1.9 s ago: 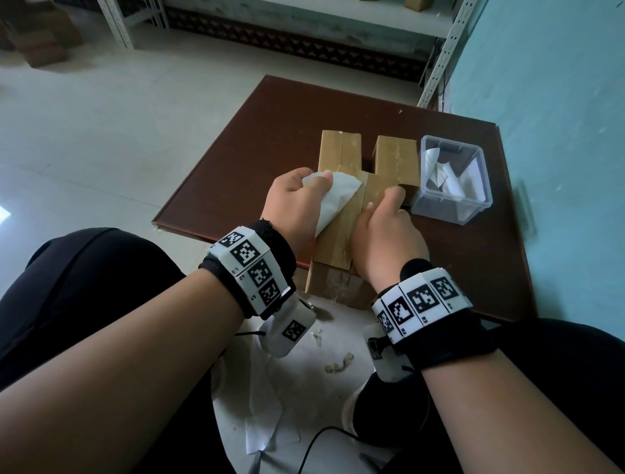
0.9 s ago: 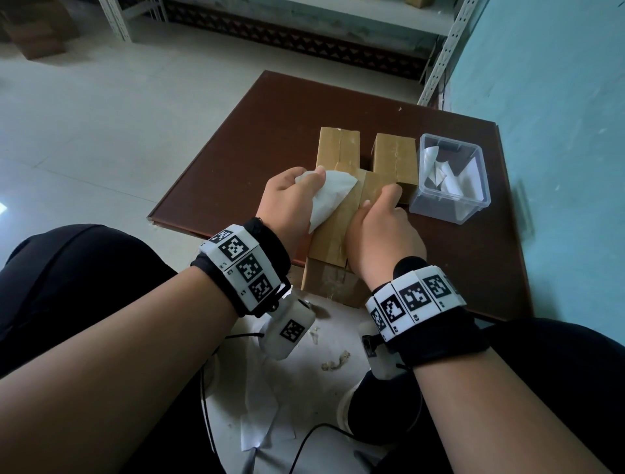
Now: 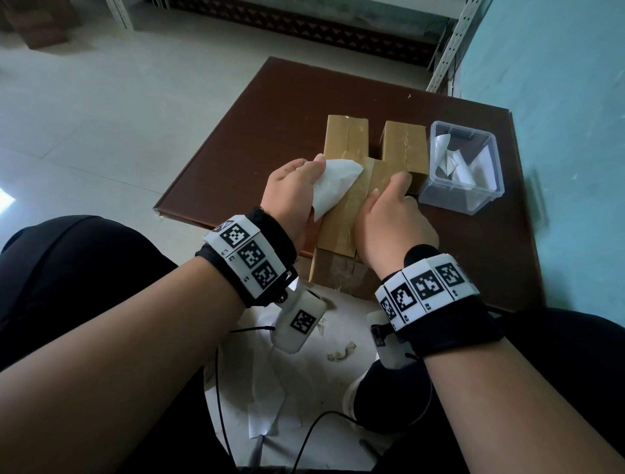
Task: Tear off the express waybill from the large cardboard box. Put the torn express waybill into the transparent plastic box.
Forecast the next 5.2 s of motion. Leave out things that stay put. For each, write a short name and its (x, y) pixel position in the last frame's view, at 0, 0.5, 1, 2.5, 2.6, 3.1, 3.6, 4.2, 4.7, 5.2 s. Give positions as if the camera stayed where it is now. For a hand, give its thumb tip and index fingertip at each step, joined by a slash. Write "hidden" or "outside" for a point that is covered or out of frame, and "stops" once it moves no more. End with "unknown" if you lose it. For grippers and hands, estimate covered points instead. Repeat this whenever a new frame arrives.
white express waybill: (334, 183) (332, 181) (330, 180) (357, 138) (356, 136) (384, 140) (424, 152) (447, 114) (509, 133) (519, 133)
large taped cardboard box: (352, 215) (350, 216) (349, 215) (328, 225) (327, 223) (344, 184) stops
left hand: (326, 162)/(324, 178) (327, 152)/(326, 173) (325, 151)/(328, 175) (354, 146)/(350, 159) (355, 144)/(347, 159) (397, 162)/(375, 135) (439, 219)/(417, 133) (461, 177)/(431, 104) (441, 192)/(415, 125) (444, 206)/(427, 160)
right hand: (379, 190)/(390, 185) (379, 190)/(388, 189) (378, 190)/(390, 186) (342, 164)/(354, 160) (355, 154)/(355, 151) (380, 138)/(383, 138) (416, 160)/(432, 129) (451, 159)/(468, 144) (494, 149)/(499, 141) (507, 153)/(505, 168)

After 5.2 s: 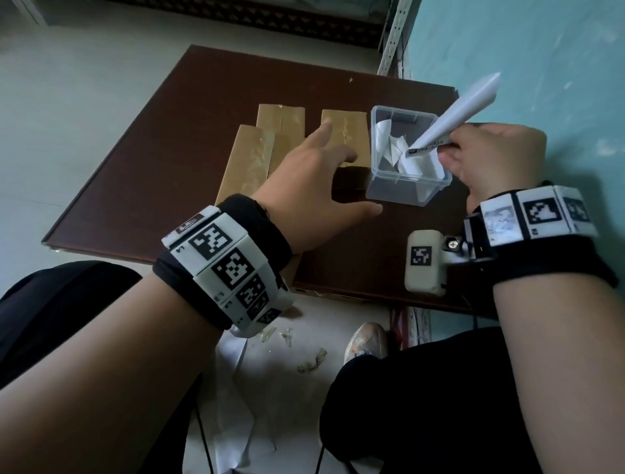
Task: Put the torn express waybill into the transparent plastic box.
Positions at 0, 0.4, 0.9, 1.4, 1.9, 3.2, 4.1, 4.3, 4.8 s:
white express waybill: (457, 113) (453, 123) (458, 106) (450, 116) (438, 106) (400, 158) (383, 159) (378, 159) (378, 159)
large taped cardboard box: (252, 181) (252, 181) (252, 181) (252, 181) (252, 181) (252, 181) (252, 181) (252, 181) (237, 193)
left hand: (378, 209)/(357, 154) (400, 216)/(372, 182) (427, 262)/(397, 217) (414, 279)/(391, 228) (406, 290)/(385, 242) (402, 299)/(379, 257) (304, 162)/(291, 134) (260, 160)/(247, 135) (233, 170)/(218, 215)
right hand: (447, 137)/(447, 155) (459, 145)/(458, 157) (465, 119)/(459, 125) (455, 98)/(466, 134) (424, 135)/(433, 139) (426, 146)/(429, 162) (306, 120)/(308, 146) (271, 139)/(282, 139) (240, 167)/(289, 176)

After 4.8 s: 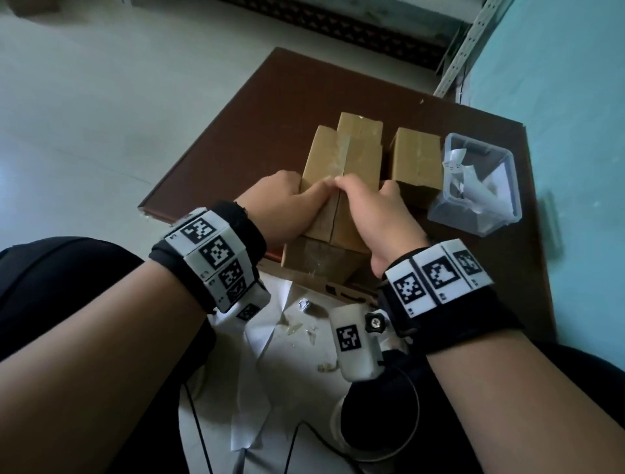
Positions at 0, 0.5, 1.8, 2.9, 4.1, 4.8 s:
large taped cardboard box: (337, 195) (372, 156) (368, 160) (361, 153) (350, 162) (351, 160)
left hand: (335, 174)/(309, 211) (344, 159)/(345, 130) (338, 195)/(361, 159) (335, 182)/(348, 158) (343, 145)/(345, 162) (327, 155)/(331, 180)
right hand: (341, 172)/(372, 186) (363, 153)/(375, 130) (367, 135)/(377, 121) (360, 181)/(386, 126) (345, 173)/(366, 140) (353, 143)/(372, 136)

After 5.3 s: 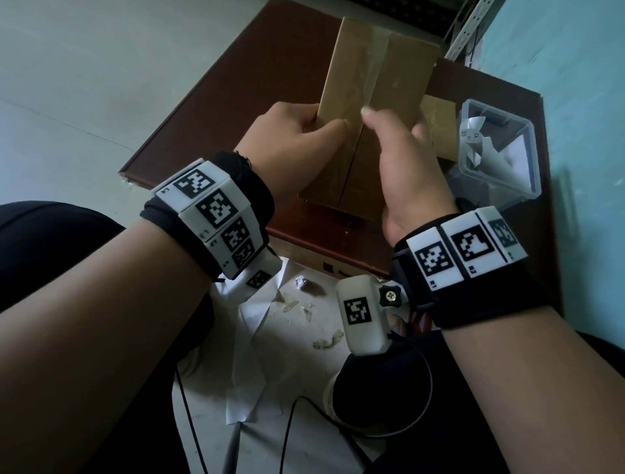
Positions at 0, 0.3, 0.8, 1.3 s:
large taped cardboard box: (366, 119) (354, 118) (293, 56) (293, 68)
left hand: (346, 113)/(349, 141) (312, 176)/(301, 155) (264, 102)/(250, 71) (270, 62)/(258, 51)
right hand: (361, 106)/(389, 101) (337, 180)/(358, 144) (255, 110)/(306, 99) (292, 67)/(303, 107)

